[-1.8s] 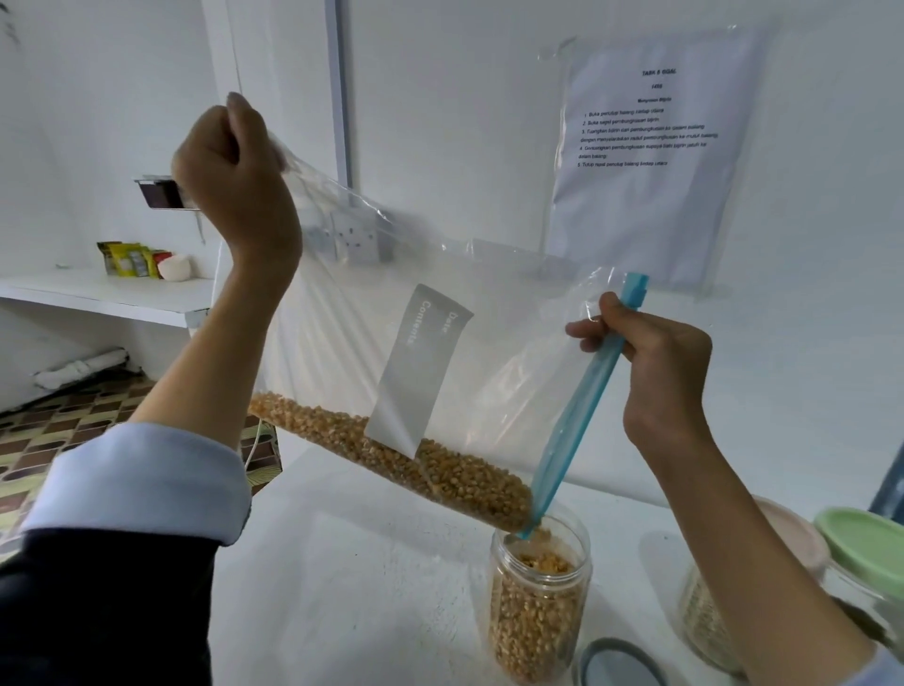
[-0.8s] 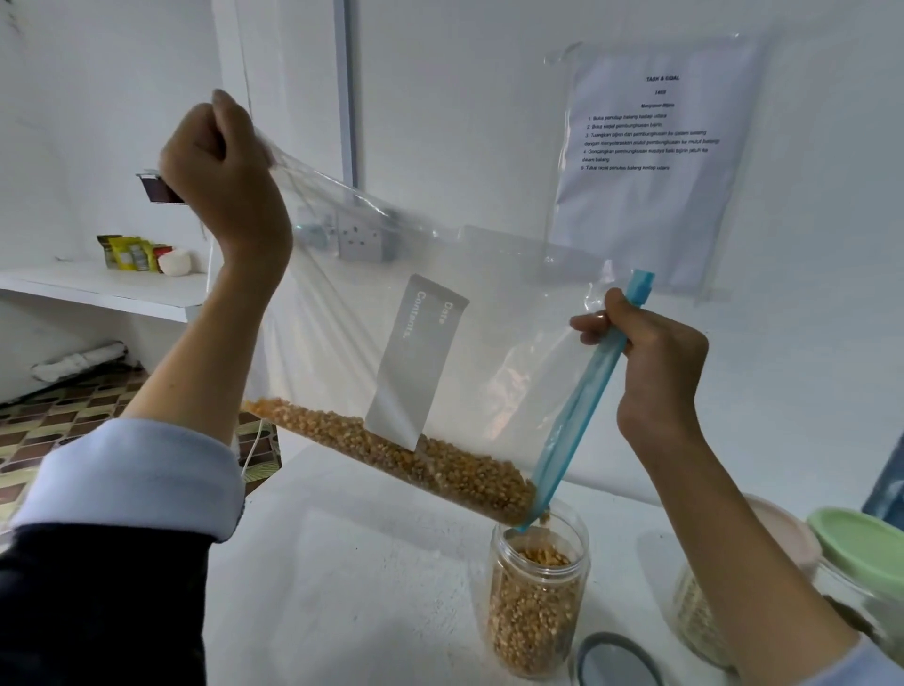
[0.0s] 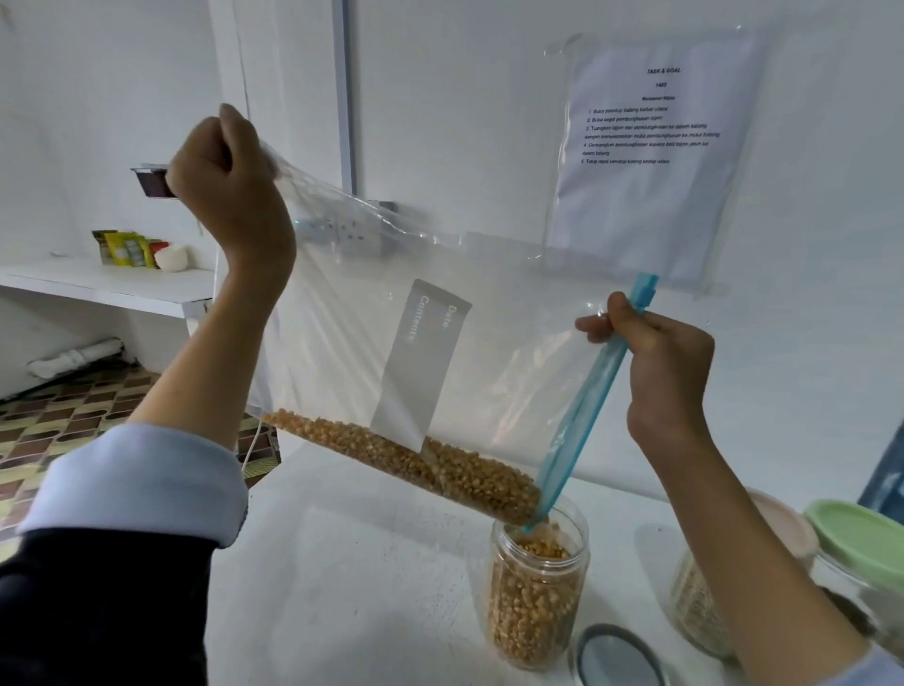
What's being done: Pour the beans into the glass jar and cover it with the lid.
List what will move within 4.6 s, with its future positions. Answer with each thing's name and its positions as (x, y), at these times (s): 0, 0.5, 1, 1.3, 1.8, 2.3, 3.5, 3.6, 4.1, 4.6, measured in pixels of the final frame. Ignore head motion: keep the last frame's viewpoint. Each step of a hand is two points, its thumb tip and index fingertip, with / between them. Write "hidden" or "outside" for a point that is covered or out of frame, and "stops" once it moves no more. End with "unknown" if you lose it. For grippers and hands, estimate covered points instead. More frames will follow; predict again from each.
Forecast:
left hand: (231, 109)/(248, 166) (242, 110)/(260, 173) (231, 91)/(255, 155) (233, 93)/(262, 155) (237, 96)/(267, 153) (234, 86)/(262, 153) (208, 71)/(245, 135) (211, 74)/(246, 137) (219, 76)/(251, 143) (241, 90)/(262, 151)

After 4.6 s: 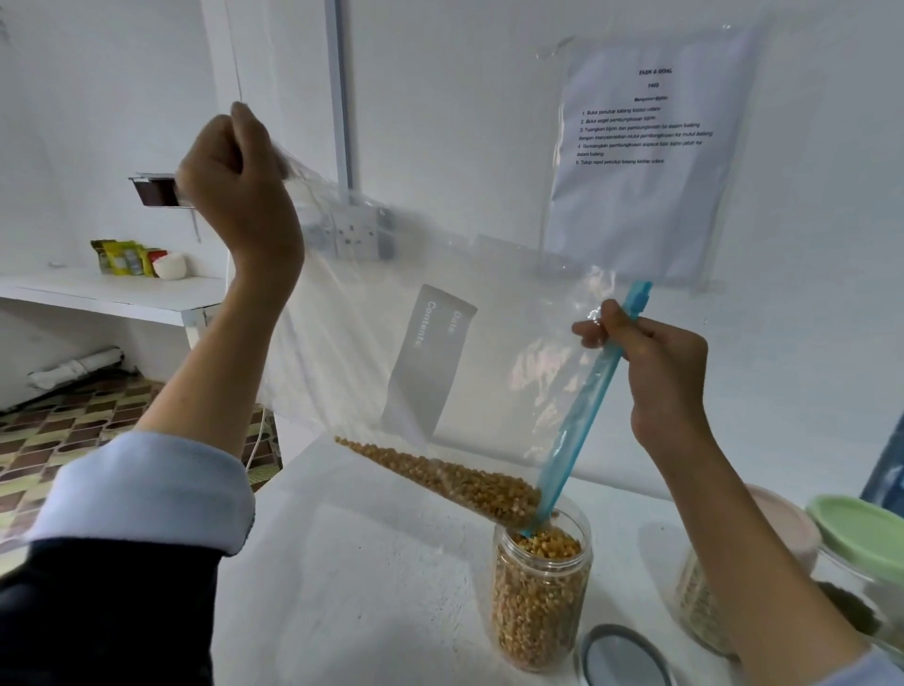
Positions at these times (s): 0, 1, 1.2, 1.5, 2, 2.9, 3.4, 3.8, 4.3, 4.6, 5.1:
clear zip bag with blue seal: (434, 365) (436, 363) (439, 362) (438, 367) (457, 365) (469, 375) (462, 395) (461, 408) (479, 412) (497, 420) (546, 448)
left hand: (235, 98)/(258, 158) (239, 104)/(272, 163) (241, 99)/(274, 158) (259, 94)/(287, 150) (311, 81)/(330, 145) (374, 103)/(376, 155) (341, 296)/(360, 228) (329, 307)/(333, 279) (351, 349)/(324, 326) (399, 463)/(359, 484) (453, 470)/(463, 486)
right hand: (609, 298)/(594, 315) (608, 302)/(593, 320) (616, 303)/(600, 321) (617, 310)/(601, 328) (639, 319)/(624, 335) (651, 345)/(634, 359) (634, 356)/(617, 371) (627, 366)/(611, 378) (608, 365)/(600, 369) (597, 357)/(590, 364) (604, 357)/(592, 360)

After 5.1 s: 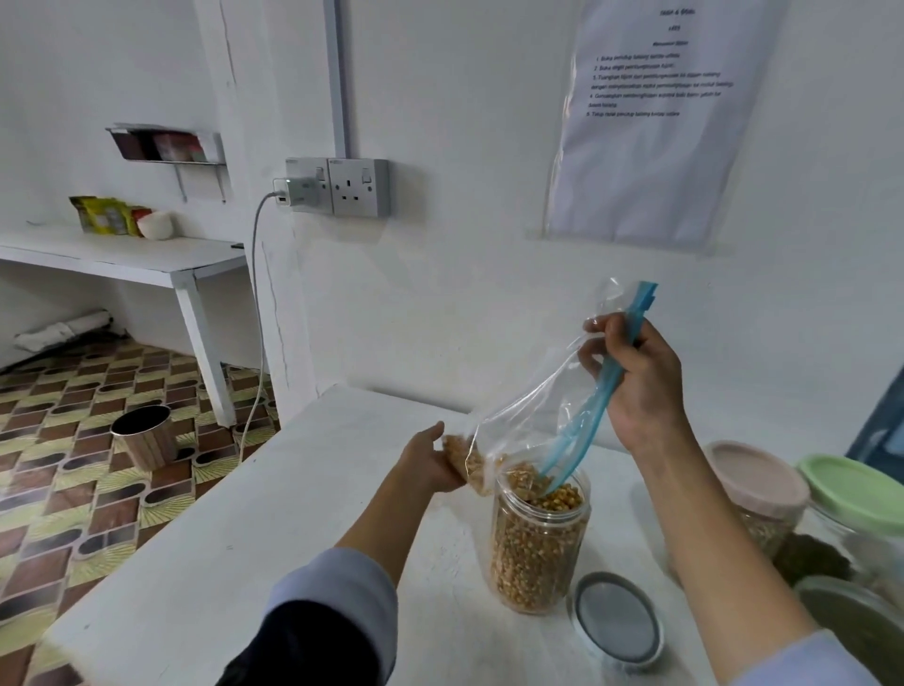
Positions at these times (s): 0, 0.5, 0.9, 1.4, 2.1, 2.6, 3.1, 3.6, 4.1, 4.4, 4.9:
clear zip bag with blue seal: (548, 407) (533, 383) (518, 358) (525, 381) (491, 343) (490, 340) (491, 348) (501, 353) (508, 365) (509, 366) (511, 375)
left hand: (453, 430)/(464, 444) (415, 379)/(440, 374) (371, 347)/(408, 355) (371, 368)/(402, 364) (326, 343)/(334, 328) (310, 323)/(309, 329) (323, 319)/(326, 306) (296, 305)/(333, 331) (296, 249)/(329, 286) (297, 242)/(329, 281) (306, 228)/(335, 271)
right hand: (612, 316)/(599, 319) (638, 320)/(627, 318) (652, 311)/(638, 310) (651, 315)/(634, 315) (653, 316)/(637, 315) (663, 322)/(648, 320) (658, 322)/(645, 320) (672, 322)/(656, 323) (694, 321)/(679, 321) (698, 326)/(685, 326) (692, 338)/(683, 338)

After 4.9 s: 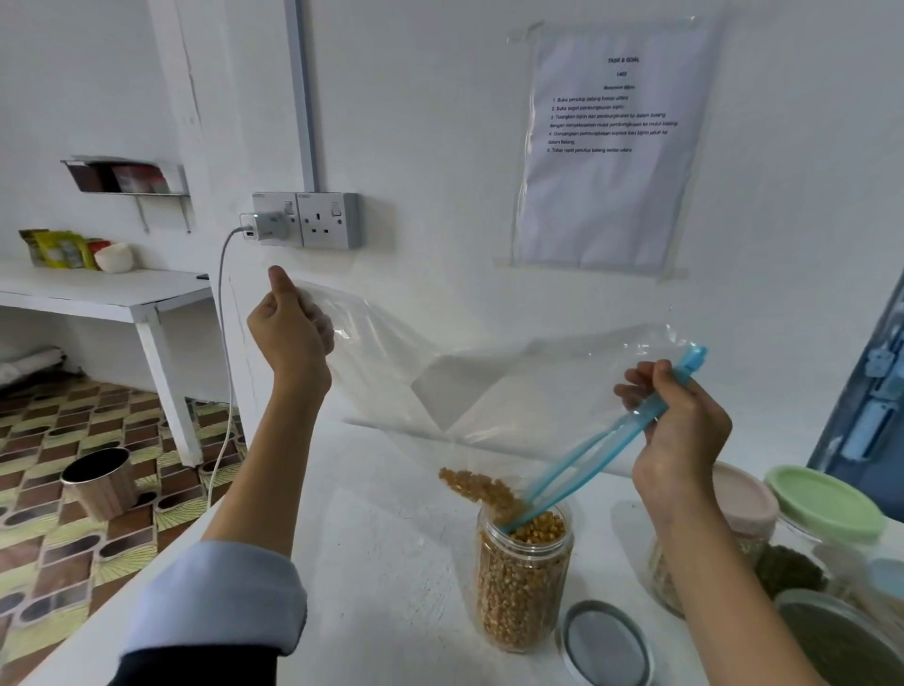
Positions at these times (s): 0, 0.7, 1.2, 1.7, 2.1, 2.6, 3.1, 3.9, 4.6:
clear zip bag with blue seal: (487, 407) (489, 392) (502, 383) (504, 384) (507, 384) (490, 375) (544, 385) outside outside
left hand: (274, 267)/(305, 310) (286, 220)/(314, 275) (300, 195)/(332, 252) (318, 188)/(349, 244) (324, 182)/(350, 242) (281, 228)/(314, 273) (331, 308)/(364, 337) (737, 341)/(773, 372) (897, 371)/outside
right hand: (659, 362)/(650, 363) (644, 374)/(636, 376) (647, 378)/(643, 380) (643, 378)/(640, 379) (646, 381)/(641, 380) (660, 347)/(649, 350) (716, 306)/(702, 315) outside outside

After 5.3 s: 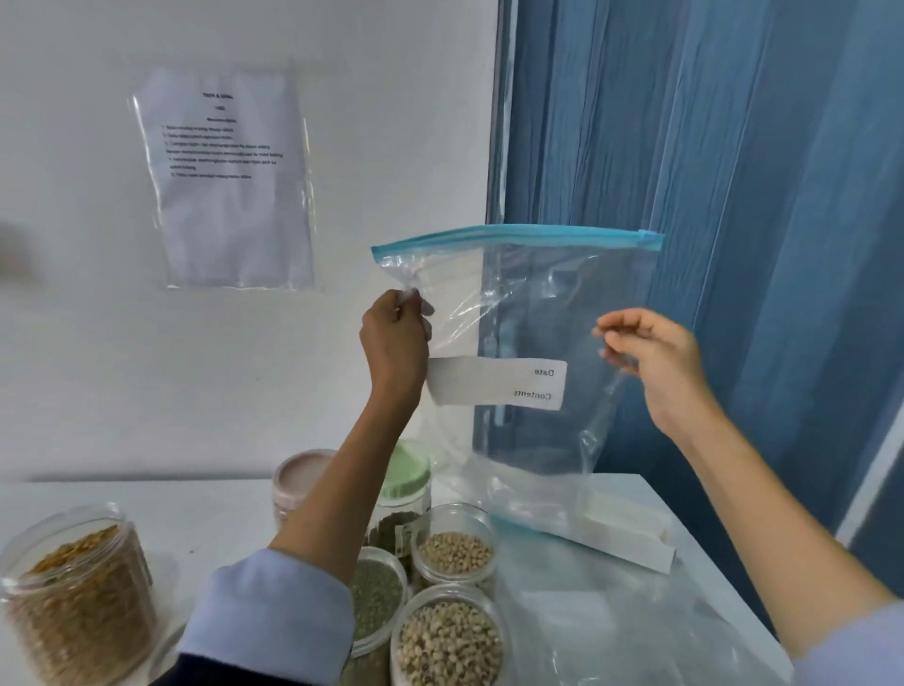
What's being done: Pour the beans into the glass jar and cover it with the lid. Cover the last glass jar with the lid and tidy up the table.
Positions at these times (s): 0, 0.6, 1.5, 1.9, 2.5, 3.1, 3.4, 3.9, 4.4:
clear zip bag with blue seal: (511, 371) (610, 440) (609, 646) (599, 635) (585, 619) (585, 619) (585, 619) (585, 619) hidden
grey-blue jar lid: (167, 655) (167, 655) (167, 655) (167, 655) (167, 655) (167, 655) (167, 655) (195, 659) (182, 510)
long white cardboard tray: (586, 521) (586, 521) (586, 521) (622, 481) (563, 510) (548, 490) stops
left hand: (404, 290)/(430, 311) (501, 329)/(494, 347) (591, 596)/(547, 587) unknown
right hand: (607, 338)/(601, 326) (697, 368)/(688, 337) (658, 562)/(641, 515) (701, 507)/(687, 496) (667, 555)/(688, 571) (570, 418)/(561, 424) (396, 430)/(390, 436) (156, 643)/(190, 580) (152, 547)/(199, 468)

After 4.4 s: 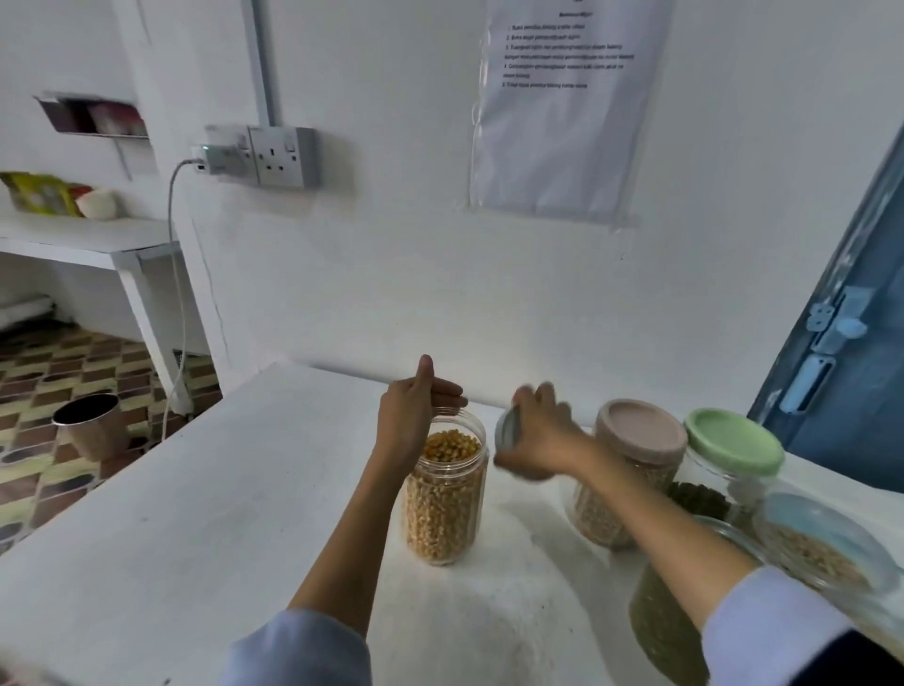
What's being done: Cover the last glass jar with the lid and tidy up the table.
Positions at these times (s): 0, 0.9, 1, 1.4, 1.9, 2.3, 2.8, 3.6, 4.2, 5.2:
clear jar of corn kernels: (445, 492) (442, 503) (443, 503) (439, 508) (447, 505) (445, 505) (448, 509) (496, 484) (549, 444) (573, 389)
grey-blue jar lid: (507, 430) (445, 435) (445, 436) (446, 436) (448, 439) (448, 439) (442, 440) (498, 423) (555, 387) (576, 344)
grain jar with pink lid: (629, 471) (629, 471) (629, 471) (629, 471) (629, 471) (629, 471) (629, 471) (629, 471) (616, 443) (625, 396)
left hand: (422, 357)/(460, 393) (425, 409)/(443, 408) (422, 409)/(445, 416) (419, 420)/(447, 426) (429, 422)/(451, 427) (422, 410)/(448, 419) (405, 404)/(446, 424) (447, 425)/(471, 439) (511, 390)/(531, 406) (542, 346)/(549, 349)
right hand: (491, 458)/(515, 393) (436, 466)/(450, 435) (437, 468)/(453, 440) (421, 472)/(447, 444) (450, 486)/(471, 452) (468, 487)/(474, 450) (426, 478)/(447, 395) (522, 430)/(526, 352) (617, 451)/(599, 370) (608, 390)/(629, 331)

